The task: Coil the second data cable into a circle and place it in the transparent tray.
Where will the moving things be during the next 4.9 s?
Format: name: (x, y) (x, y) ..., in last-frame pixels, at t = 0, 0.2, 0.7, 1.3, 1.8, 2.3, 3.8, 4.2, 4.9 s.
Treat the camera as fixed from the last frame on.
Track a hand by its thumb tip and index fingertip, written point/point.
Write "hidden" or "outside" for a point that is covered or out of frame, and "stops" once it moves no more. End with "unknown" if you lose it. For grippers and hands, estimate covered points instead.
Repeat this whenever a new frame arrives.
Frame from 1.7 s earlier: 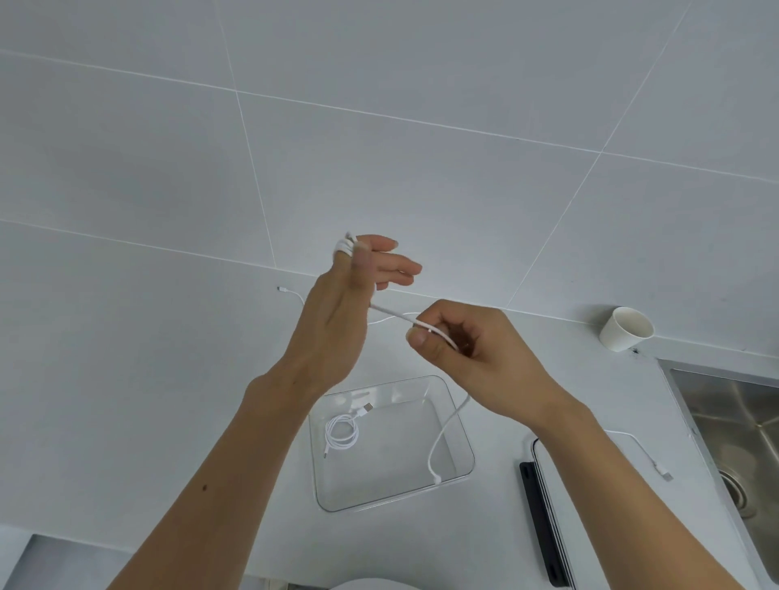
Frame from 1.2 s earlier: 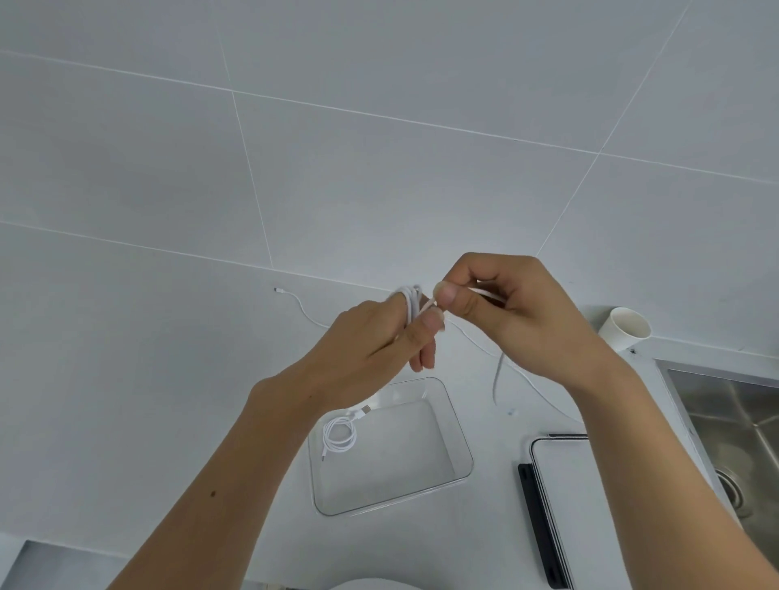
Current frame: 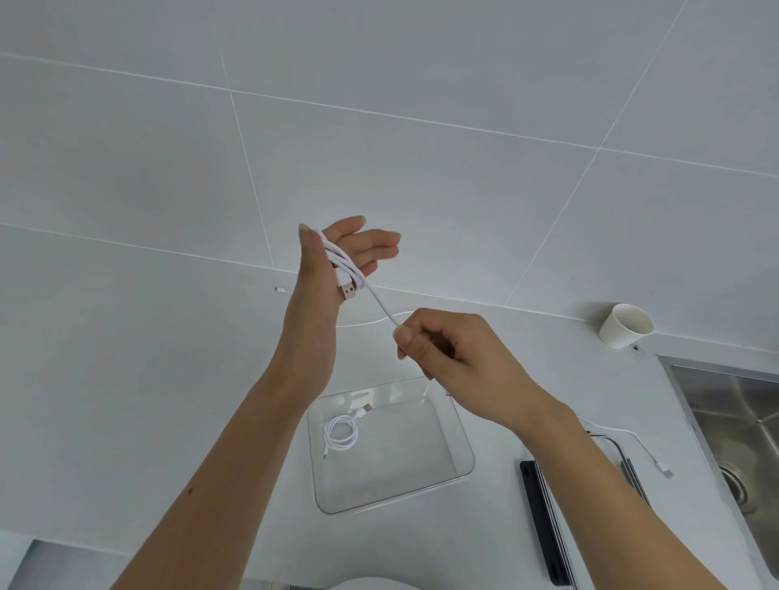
white data cable: (346, 263) (371, 281) (410, 337) (414, 333) (437, 331) (429, 322) (437, 209) stops
left hand: (305, 228)/(372, 226) (344, 234)/(400, 228) (374, 280)/(436, 386) (418, 290)/(429, 362) (410, 291)/(420, 344) (405, 269)/(396, 330) (415, 154)/(410, 222) (405, 156)/(420, 220) (398, 170)/(418, 225)
right hand: (399, 325)/(404, 357) (394, 329)/(407, 355) (430, 264)/(433, 295) (441, 268)/(436, 301) (456, 269)/(443, 294) (466, 279)/(467, 306) (498, 226)/(478, 226) (516, 216)/(497, 214) (467, 244)/(470, 234)

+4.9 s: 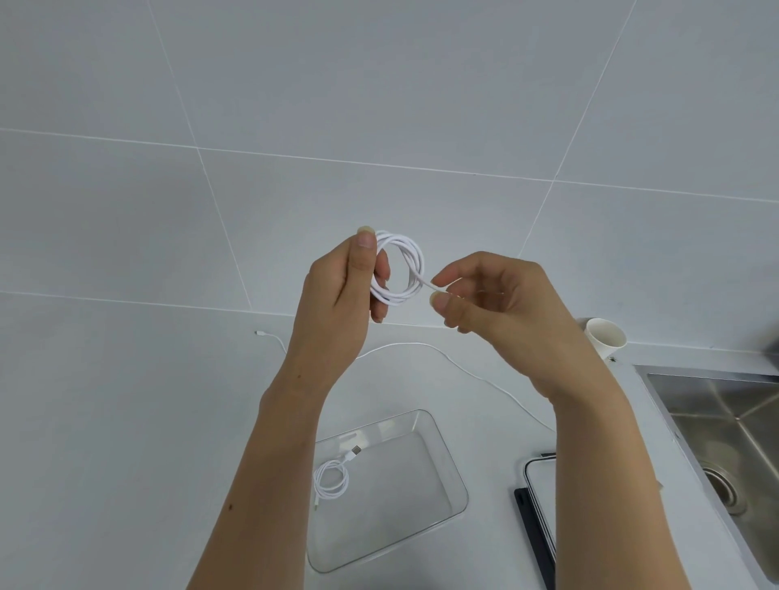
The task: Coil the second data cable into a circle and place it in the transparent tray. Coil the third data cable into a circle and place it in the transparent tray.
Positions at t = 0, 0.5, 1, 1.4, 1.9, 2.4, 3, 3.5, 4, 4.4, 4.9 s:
white data cable: (398, 268) (397, 314) (385, 372) (387, 424) (388, 464) stops
white data cable: (460, 366) (460, 366) (460, 366) (460, 366) (460, 366) (460, 366) (460, 366) (460, 366) (460, 366) (460, 366) (358, 320)
left hand: (361, 232)/(384, 281) (365, 281)/(389, 329) (364, 351)/(380, 371) (365, 426)/(378, 420) (369, 468)/(378, 461) (366, 471)/(367, 467) (374, 471)/(372, 470) (347, 424)/(357, 412) (301, 372)/(307, 361) (288, 359)/(296, 342) (292, 361)/(285, 357)
right hand: (432, 296)/(434, 286) (435, 309)/(414, 308) (406, 367)/(395, 368) (402, 419)/(397, 418) (401, 456)/(397, 456) (399, 456)/(394, 459) (404, 458)/(403, 454) (400, 417)/(398, 408) (344, 366)/(346, 353) (316, 361)/(318, 348) (318, 368)/(324, 369)

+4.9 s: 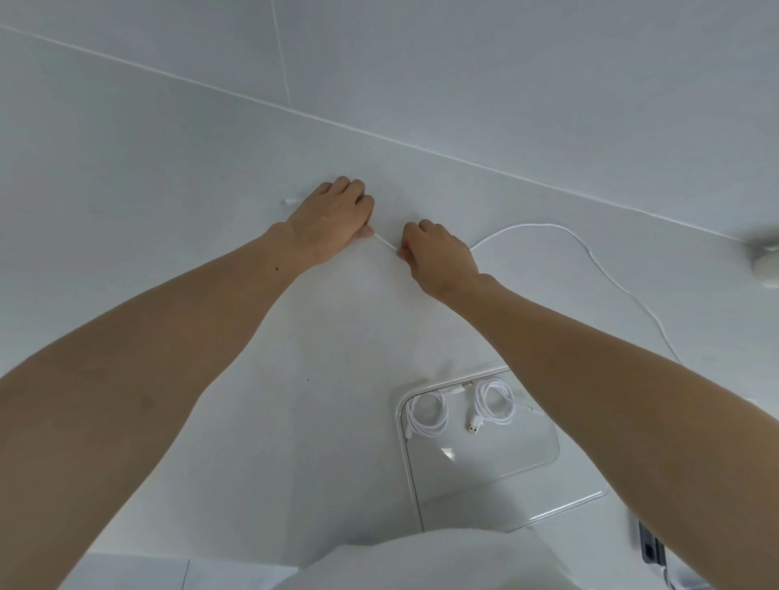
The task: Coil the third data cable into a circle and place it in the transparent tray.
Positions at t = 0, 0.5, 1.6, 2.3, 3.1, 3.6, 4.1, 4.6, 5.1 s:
white data cable: (566, 230) (578, 255) outside outside hidden hidden hidden hidden hidden
left hand: (366, 225)/(353, 215) (399, 237)/(377, 243) unknown
right hand: (406, 245)/(413, 245) (464, 239)/(466, 242) unknown

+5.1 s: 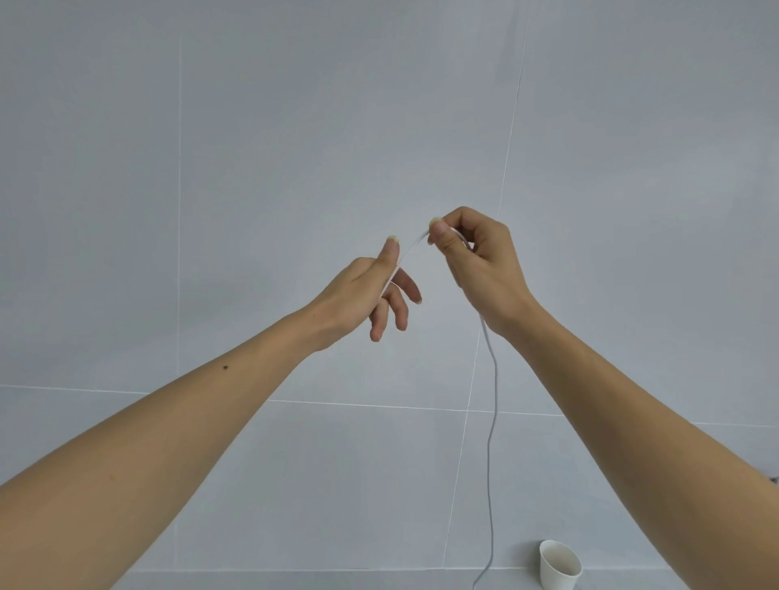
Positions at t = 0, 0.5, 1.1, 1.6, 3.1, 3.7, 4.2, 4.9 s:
white data cable: (489, 341) (419, 277) (394, 250) (392, 270) (370, 252) (348, 235) (379, 291) (373, 308)
left hand: (401, 238)/(418, 306) (450, 225)/(456, 272) (389, 195)/(422, 206) (373, 198)/(389, 220) (357, 194)/(409, 208) (368, 230)/(374, 242) (385, 251)/(386, 324) (398, 248)/(406, 285)
right hand: (434, 219)/(434, 245) (440, 235)/(432, 265) (399, 273)/(403, 306) (409, 274)/(418, 298) (388, 272)/(387, 306) (382, 281)/(383, 304) (400, 267)/(402, 285) (407, 256)/(407, 279)

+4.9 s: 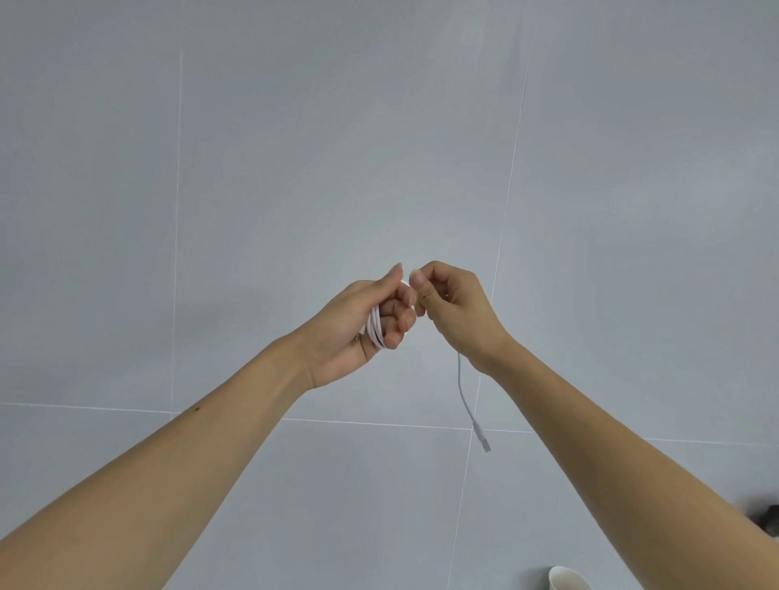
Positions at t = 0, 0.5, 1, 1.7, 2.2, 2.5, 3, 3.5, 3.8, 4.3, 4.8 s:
white data cable: (375, 327) (363, 288) (358, 259) (390, 327) (376, 350) (389, 344) (383, 356) (379, 365) (366, 373) (372, 423) (354, 476)
left hand: (401, 264)/(410, 305) (354, 236)/(398, 250) (372, 254)/(382, 259) (391, 254)/(413, 343) (404, 290)/(389, 346) (393, 303)/(382, 354) (370, 310)/(365, 348) (359, 335)/(369, 356) (343, 342)/(354, 363) (349, 392)/(359, 419) (333, 443)/(347, 450)
right hand: (411, 272)/(410, 296) (387, 310)/(385, 335) (388, 320)/(395, 340) (411, 276)/(409, 300) (393, 292)/(388, 315) (391, 299)/(384, 320) (386, 307)/(382, 325) (392, 319)/(382, 336) (383, 352)/(380, 372) (387, 389)/(378, 406) (355, 449)/(345, 451)

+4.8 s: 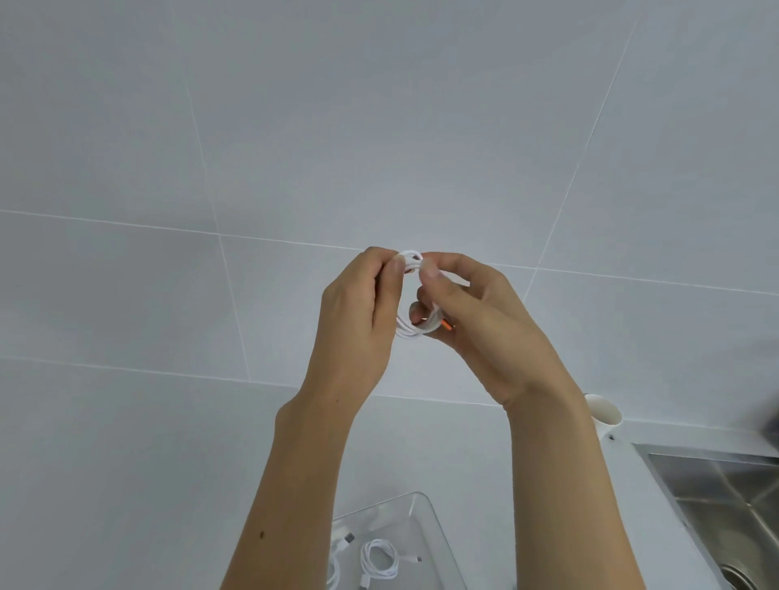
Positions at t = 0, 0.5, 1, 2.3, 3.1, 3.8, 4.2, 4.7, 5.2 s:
white data cable: (416, 296) (413, 338) (423, 360) (398, 361) (378, 424) (357, 511) (348, 573) outside outside
left hand: (390, 258)/(407, 269) (388, 301)/(408, 299) (399, 332)/(420, 334) (381, 332)/(401, 335) (353, 406)/(365, 401) (333, 504)/(349, 496) (324, 577)/(347, 563) outside/(324, 586) outside
right hand: (420, 264)/(405, 269) (447, 332)/(428, 333) (475, 320)/(455, 326) (443, 324)/(440, 327) (395, 416)/(391, 414) (372, 502)/(372, 497) (363, 569)/(362, 560) outside outside

